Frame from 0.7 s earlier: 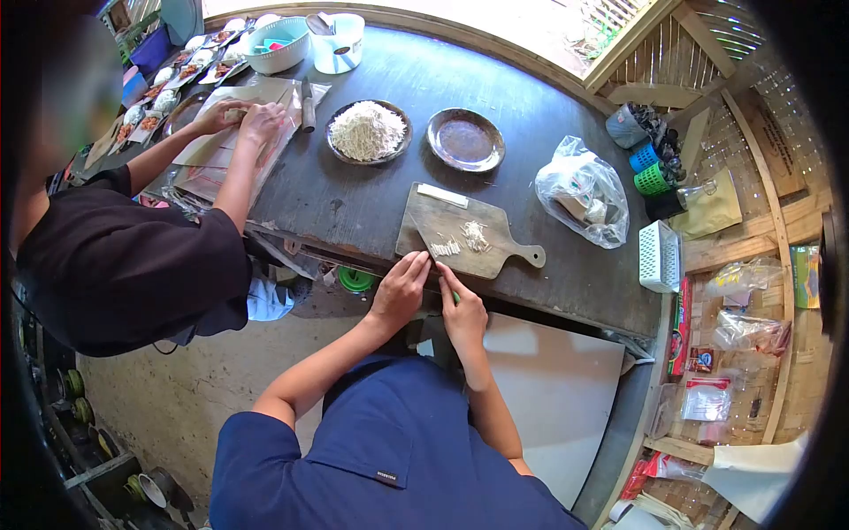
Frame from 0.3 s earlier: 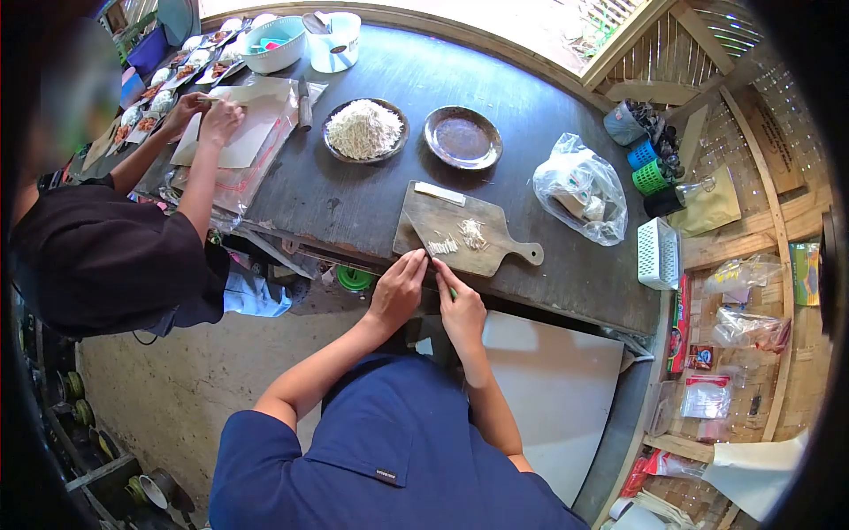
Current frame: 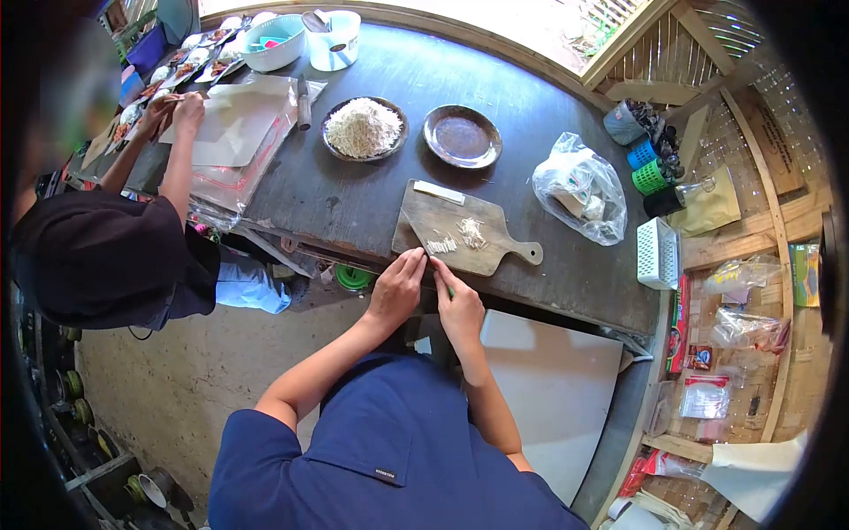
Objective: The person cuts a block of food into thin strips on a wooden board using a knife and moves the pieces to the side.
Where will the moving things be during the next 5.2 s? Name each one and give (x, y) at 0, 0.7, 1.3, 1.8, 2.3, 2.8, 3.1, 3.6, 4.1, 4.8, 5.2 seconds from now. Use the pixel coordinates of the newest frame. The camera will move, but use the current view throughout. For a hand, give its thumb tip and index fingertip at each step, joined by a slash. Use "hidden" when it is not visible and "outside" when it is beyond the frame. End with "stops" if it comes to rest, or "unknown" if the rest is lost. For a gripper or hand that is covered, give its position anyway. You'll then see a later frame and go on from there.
green-handled knife: (426, 252) (425, 251) (425, 251) (425, 253) (424, 252) (423, 252) (425, 252) (423, 252) (425, 253) (445, 239) (454, 243)
right hand: (438, 277)/(437, 258) (437, 277)/(436, 259) (436, 274)/(435, 258) (437, 280)/(437, 263) (436, 273)/(434, 257) (437, 276)/(437, 260) (436, 276)/(434, 260) (435, 273)/(434, 256) (436, 277)/(435, 261) (458, 267)/(455, 249) (464, 278)/(463, 258)

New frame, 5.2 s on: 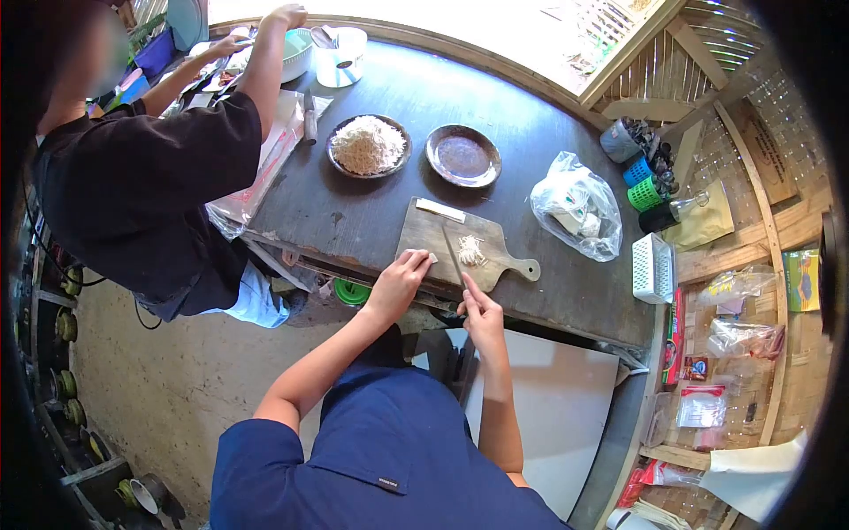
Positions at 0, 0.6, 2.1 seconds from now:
left hand: (417, 278)/(427, 257) (440, 280)/(437, 255) (427, 259)/(429, 250)
right hand: (464, 293)/(463, 274) (455, 306)/(457, 286) (451, 281)/(447, 298)

